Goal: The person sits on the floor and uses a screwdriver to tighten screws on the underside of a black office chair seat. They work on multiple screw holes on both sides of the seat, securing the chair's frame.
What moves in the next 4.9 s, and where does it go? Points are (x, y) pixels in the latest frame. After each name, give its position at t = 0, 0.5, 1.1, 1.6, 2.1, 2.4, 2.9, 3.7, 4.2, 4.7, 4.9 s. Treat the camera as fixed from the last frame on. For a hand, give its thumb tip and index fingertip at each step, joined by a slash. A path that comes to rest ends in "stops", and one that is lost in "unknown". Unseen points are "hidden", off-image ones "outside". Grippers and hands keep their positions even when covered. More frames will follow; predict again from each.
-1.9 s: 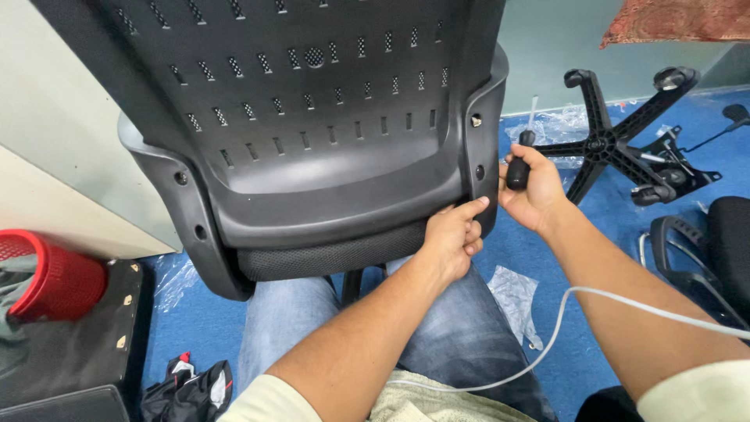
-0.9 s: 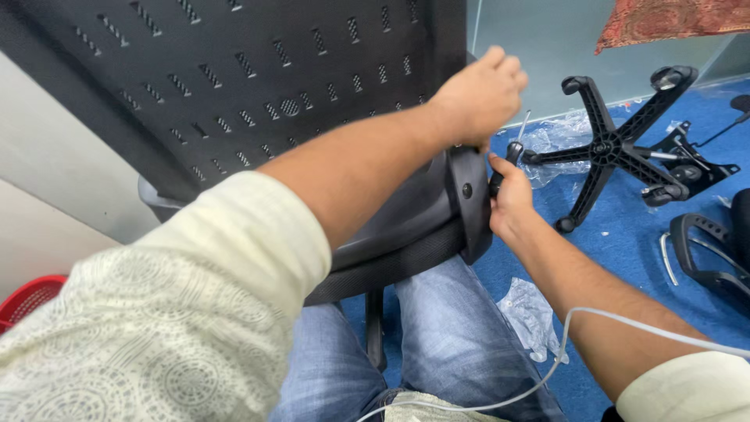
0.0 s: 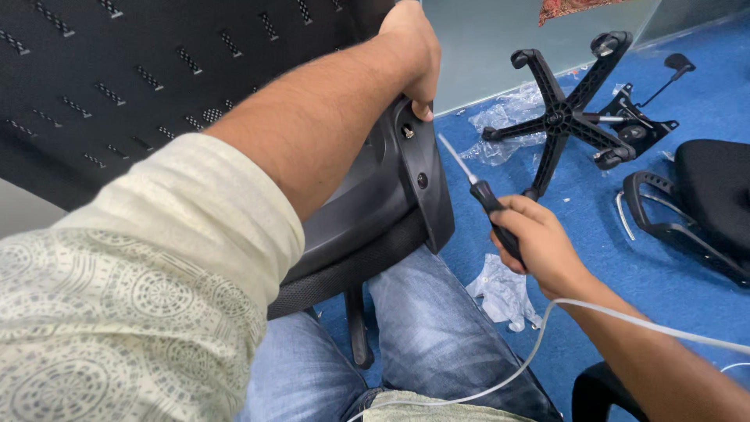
black-handled screwdriver: (485, 197) (492, 240) (489, 236) (477, 237) (479, 242) (483, 241) (491, 239) (490, 235) (493, 228) (493, 223) (484, 227)
left hand: (420, 124)/(408, 80) (424, 126)/(413, 83) (427, 124)/(415, 84) (424, 122)/(412, 85) (429, 123)/(419, 85) (428, 122)/(421, 84) (432, 122)/(424, 80) (430, 124)/(422, 81) (426, 122)/(417, 82) stops
right hand: (494, 216)/(492, 217) (506, 280)/(506, 242) (509, 278)/(496, 237) (491, 263)/(481, 241) (482, 283)/(483, 263) (485, 282)/(489, 252) (500, 280)/(497, 228) (498, 277)/(516, 252) (521, 233)/(510, 257) (511, 257)/(525, 238) (507, 251)/(509, 244)

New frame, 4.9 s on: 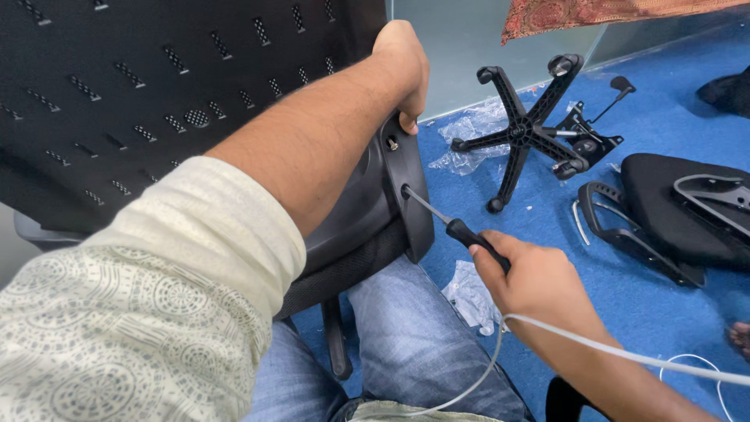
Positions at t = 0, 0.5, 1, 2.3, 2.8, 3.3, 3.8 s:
black-handled screwdriver: (461, 231) (467, 236) (458, 241) (458, 237) (452, 247) (466, 240) (464, 240)
right hand: (481, 252)/(484, 247) (480, 281)/(490, 262) (474, 262)/(480, 275) (468, 270)/(472, 258) (471, 253)/(447, 267) (480, 281)/(490, 266) (494, 242)/(463, 260)

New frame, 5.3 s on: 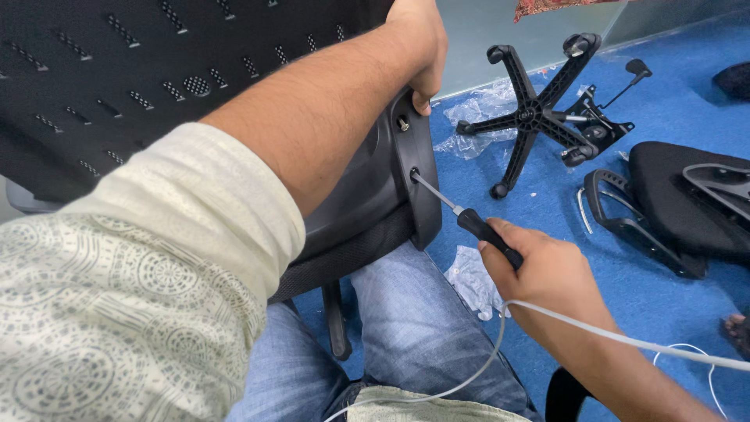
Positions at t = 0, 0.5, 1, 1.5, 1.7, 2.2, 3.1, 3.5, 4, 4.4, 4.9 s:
black-handled screwdriver: (471, 222) (474, 225) (471, 221) (477, 226) (476, 227) (463, 227) (476, 227) (474, 230) (479, 224) (471, 234) (506, 160)
left hand: (414, 113)/(411, 71) (414, 113)/(411, 73) (417, 115)/(413, 76) (418, 119)/(413, 78) (418, 118)/(413, 78) (416, 113)/(412, 76) (422, 114)/(420, 73) (416, 118)/(412, 75) (419, 114)/(417, 72) (418, 117)/(418, 75) (434, 107)/(429, 75)
right hand: (486, 249)/(487, 229) (497, 224)/(484, 245) (487, 244)/(491, 226) (503, 229)/(486, 247) (486, 256)/(487, 237) (483, 242)/(465, 245) (484, 253)/(494, 243) (494, 234)/(471, 246) (492, 262)/(497, 235) (488, 241)/(460, 250) (485, 168)/(481, 171)

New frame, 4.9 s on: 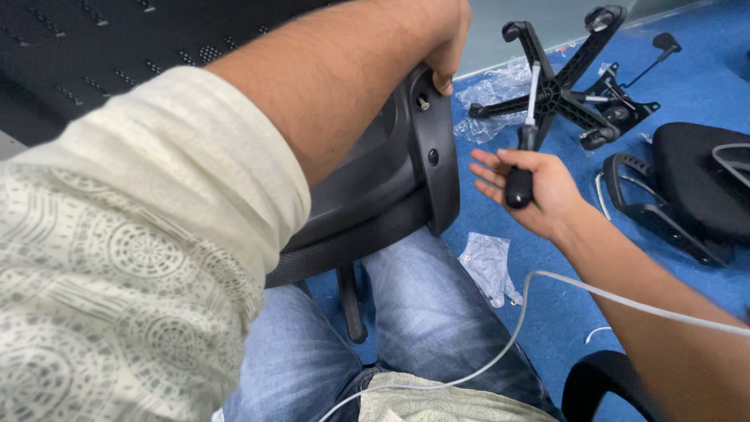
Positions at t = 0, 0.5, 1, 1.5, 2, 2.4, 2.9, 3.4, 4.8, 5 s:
black-handled screwdriver: (526, 143) (473, 122) (467, 113) (282, 160) (176, 243) (130, 293) (88, 287) (56, 262) (88, 270) (85, 265)
black office chair with perforated back: (252, 117) (276, 123) (258, 139) (232, 148) (232, 148) (232, 148) (232, 148) (228, 131) (225, 139) (220, 137)
small silver screw: hidden hidden hidden (216, 230) (183, 259) (156, 283) (119, 316) hidden (126, 285) (123, 284)
left hand: (452, 85)/(448, 51) (476, 50)/(467, 31) (225, 191)/(247, 170) (199, 220)/(206, 201) (187, 254)/(209, 247) (147, 298)/(172, 283) (69, 291)/(105, 289) (113, 274)/(100, 253) (134, 283)/(125, 252) (134, 283)/(120, 252)
right hand: (504, 151)/(499, 154) (455, 122)/(440, 126) (438, 122)/(445, 127) (296, 204)/(303, 188) (206, 278)/(211, 265) (163, 314)/(165, 303) (123, 320)/(136, 314) (101, 281)/(115, 272) (123, 285)/(137, 267) (120, 281)/(130, 266)

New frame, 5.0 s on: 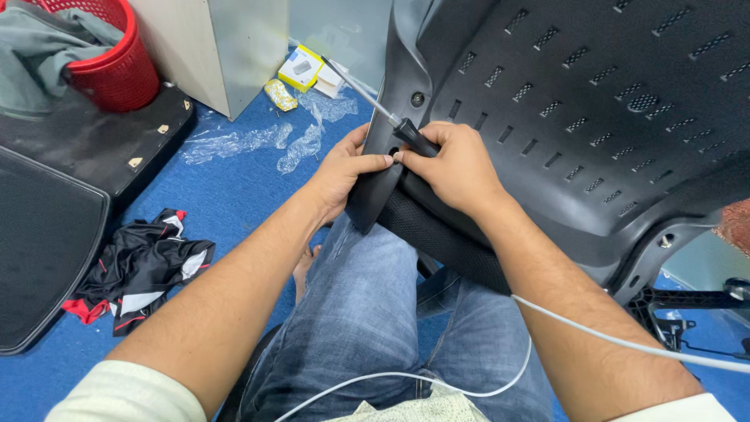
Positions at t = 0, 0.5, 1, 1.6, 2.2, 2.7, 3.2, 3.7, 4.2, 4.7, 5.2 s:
black-handled screwdriver: (395, 121) (379, 121) (377, 119) (380, 118) (396, 115) (418, 102) (431, 100) (431, 102) (433, 101) (435, 102) (453, 140)
small silver screw: (394, 158) (391, 155) (392, 155) (393, 155) (391, 148) (394, 147) (391, 145) (393, 146) (388, 142) (387, 138) hidden
left hand: (388, 161)/(386, 125) (390, 160)/(383, 122) (388, 158)/(382, 121) (390, 161)/(385, 121) (386, 149)/(385, 122) (388, 155)/(387, 142) (383, 151)/(377, 147) (391, 146)/(390, 142) (382, 139)/(380, 141) (380, 135)/(377, 135) (393, 139)/(365, 77)
right hand: (401, 157)/(410, 152) (398, 154)/(409, 146) (400, 153)/(407, 146) (398, 154)/(403, 143) (397, 157)/(410, 152) (414, 143)/(422, 143) (419, 143)/(426, 147) (420, 144)/(427, 150) (421, 143)/(429, 148) (423, 143)/(430, 146) (455, 159)/(435, 164)

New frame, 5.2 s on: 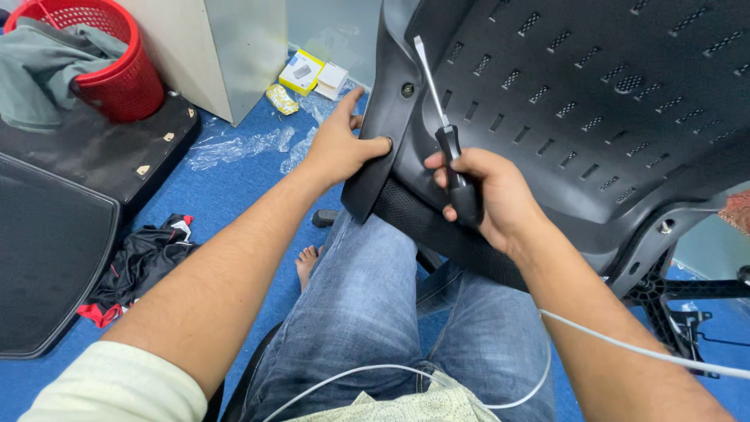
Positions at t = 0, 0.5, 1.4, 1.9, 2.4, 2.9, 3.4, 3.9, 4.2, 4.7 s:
black-handled screwdriver: (448, 141) (425, 231) (403, 237) (385, 229) (383, 227) (382, 224) (386, 225) (388, 225) stops
left hand: (389, 143)/(359, 85) (390, 154)/(386, 133) (394, 150)/(398, 133) stops
right hand: (451, 159)/(431, 165) (422, 239)/(410, 241) (404, 243)/(386, 246) (372, 233)/(368, 244) (376, 228)/(368, 238) (389, 222)/(365, 225) (394, 222)/(367, 222) (397, 225)/(368, 221) (396, 222)/(369, 219) (388, 216)/(384, 229)

